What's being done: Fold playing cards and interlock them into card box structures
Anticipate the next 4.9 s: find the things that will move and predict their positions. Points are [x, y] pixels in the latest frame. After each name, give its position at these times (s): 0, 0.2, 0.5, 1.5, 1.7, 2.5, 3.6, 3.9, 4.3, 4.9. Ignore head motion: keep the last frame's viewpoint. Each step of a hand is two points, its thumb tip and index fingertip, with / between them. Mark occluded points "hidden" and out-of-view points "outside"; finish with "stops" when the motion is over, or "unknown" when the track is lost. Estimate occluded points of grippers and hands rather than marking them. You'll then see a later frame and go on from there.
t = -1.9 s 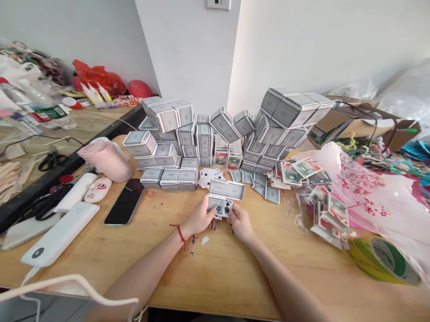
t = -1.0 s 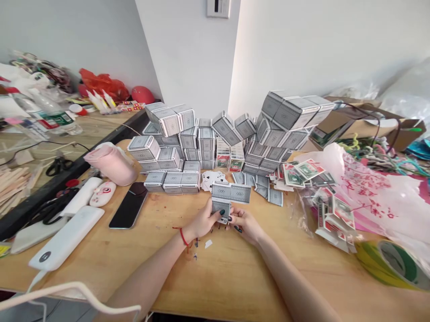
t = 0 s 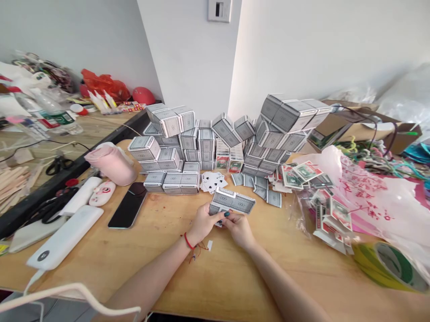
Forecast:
interlocked folded card assembly: [230, 203] [230, 203] [232, 204] [240, 193] [240, 193] [244, 190] [239, 191] stops
two of spades playing card: hidden hidden hidden [214, 182] [215, 182] [219, 194] [214, 197] stops
left hand: [227, 215]/[227, 211] [228, 215]/[225, 211] [228, 215]/[221, 215] [218, 207]/[222, 198] [217, 207]/[218, 192] [211, 203]/[215, 200] [208, 197]/[206, 198] [208, 197]/[206, 198] [209, 199]/[205, 200] [207, 199]/[203, 203]
right hand: [221, 218]/[224, 229] [220, 219]/[223, 230] [220, 220]/[219, 230] [234, 205]/[235, 204] [235, 205]/[235, 204] [241, 202]/[241, 206] [239, 204]/[236, 204] stops

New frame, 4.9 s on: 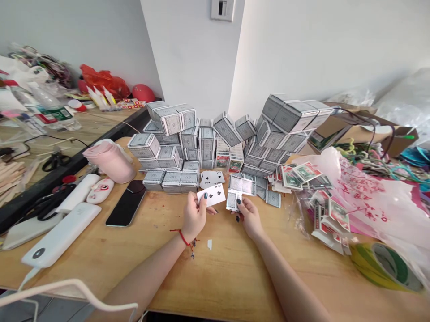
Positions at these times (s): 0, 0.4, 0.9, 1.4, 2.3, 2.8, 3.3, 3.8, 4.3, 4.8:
two of spades playing card: [211, 196] [212, 196] [214, 200] [216, 202] [215, 205] [215, 208] [217, 210] stops
left hand: [207, 198]/[203, 201] [207, 197]/[203, 201] [210, 198]/[211, 200] [214, 200]/[211, 203] [216, 203]/[214, 199] [216, 205]/[213, 201] [217, 206]/[214, 204] [218, 207]/[215, 205] [218, 208]/[215, 205] [220, 207]/[216, 202]
right hand: [239, 202]/[235, 202] [238, 202]/[235, 202] [237, 202]/[238, 200] [237, 203]/[235, 201] [235, 204]/[233, 205] [233, 207]/[232, 209] stops

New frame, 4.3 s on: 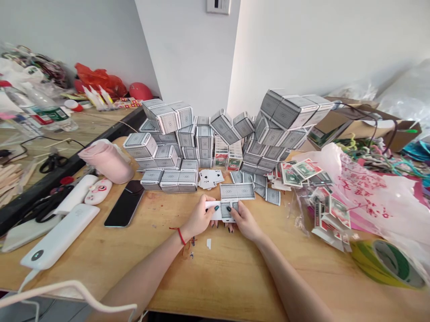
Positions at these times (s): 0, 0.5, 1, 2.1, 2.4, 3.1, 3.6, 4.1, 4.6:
left hand: [216, 207]/[214, 204] [218, 206]/[215, 201] [216, 208]/[217, 208] [220, 208]/[221, 213] [220, 208]/[221, 212] [223, 211]/[225, 209] [219, 207]/[215, 220] [219, 208]/[212, 222] [220, 208]/[211, 222]

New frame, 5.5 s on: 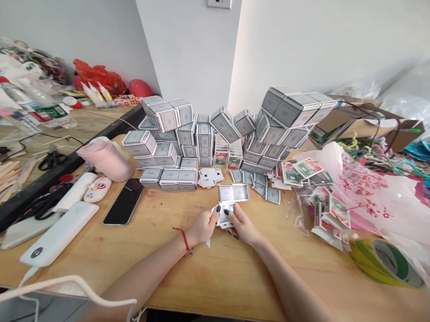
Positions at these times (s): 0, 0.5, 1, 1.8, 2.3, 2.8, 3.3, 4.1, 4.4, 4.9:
interlocked folded card assembly: [231, 199] [234, 195] [233, 197] [233, 197] [231, 200] [235, 197] [230, 198] [228, 199] [218, 189] [218, 186]
left hand: [221, 211]/[216, 225] [218, 208]/[213, 219] [218, 209]/[214, 223] [222, 207]/[222, 217] [220, 206]/[216, 217] [223, 211]/[217, 218] [223, 210]/[218, 213] [219, 205]/[215, 207] [212, 199]/[213, 193] [210, 197]/[212, 190]
right hand: [227, 212]/[226, 213] [230, 207]/[228, 208] [227, 208]/[228, 211] [228, 207]/[225, 207] [224, 211]/[224, 213] [227, 207]/[227, 207] [225, 210]/[224, 209] [222, 212]/[221, 210] [231, 207]/[224, 205] [226, 181]/[225, 179]

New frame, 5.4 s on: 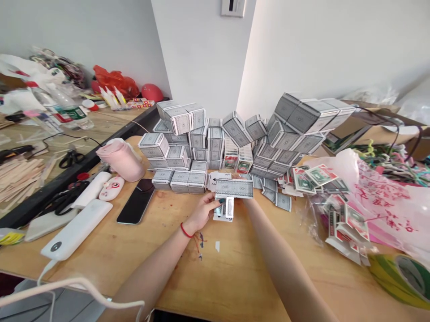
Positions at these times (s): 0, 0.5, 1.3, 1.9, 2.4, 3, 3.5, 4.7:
interlocked folded card assembly: [231, 194] [234, 200] [234, 206] [232, 204] [222, 194] [223, 193] [223, 194] [227, 198]
two of spades playing card: hidden [242, 183] [247, 196] [252, 199] [257, 203] [249, 208] [244, 217] [243, 220]
left hand: [222, 203]/[224, 198] [221, 198]/[223, 197] [221, 201]/[219, 190] [237, 227]/[244, 212] [223, 200]/[223, 198] [225, 202]/[226, 199] [227, 203]/[227, 199] [230, 206]/[231, 206]
right hand: [235, 174]/[230, 173] [248, 188]/[245, 187] [250, 202]/[250, 204] [250, 202]/[253, 208] [262, 207]/[264, 212] [249, 211]/[249, 219] [242, 219]/[243, 228] [243, 223]/[246, 233]

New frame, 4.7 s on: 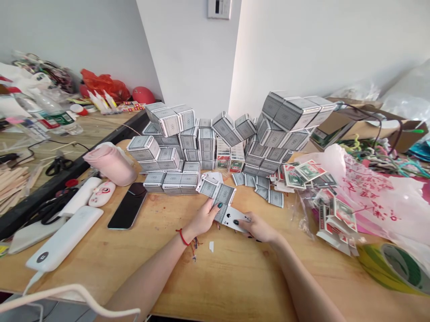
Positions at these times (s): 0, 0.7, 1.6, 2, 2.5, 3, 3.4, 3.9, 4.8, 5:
two of spades playing card: [236, 219] [237, 217] [238, 209] [237, 210] [238, 209] [238, 210] [238, 209] [238, 211] [239, 209] [239, 208]
right hand: [236, 222]/[240, 231] [234, 217]/[238, 227] [240, 208]/[243, 212] [238, 208]/[242, 212] [240, 207]/[243, 210] [239, 208]/[242, 212] [239, 208]/[242, 211] stops

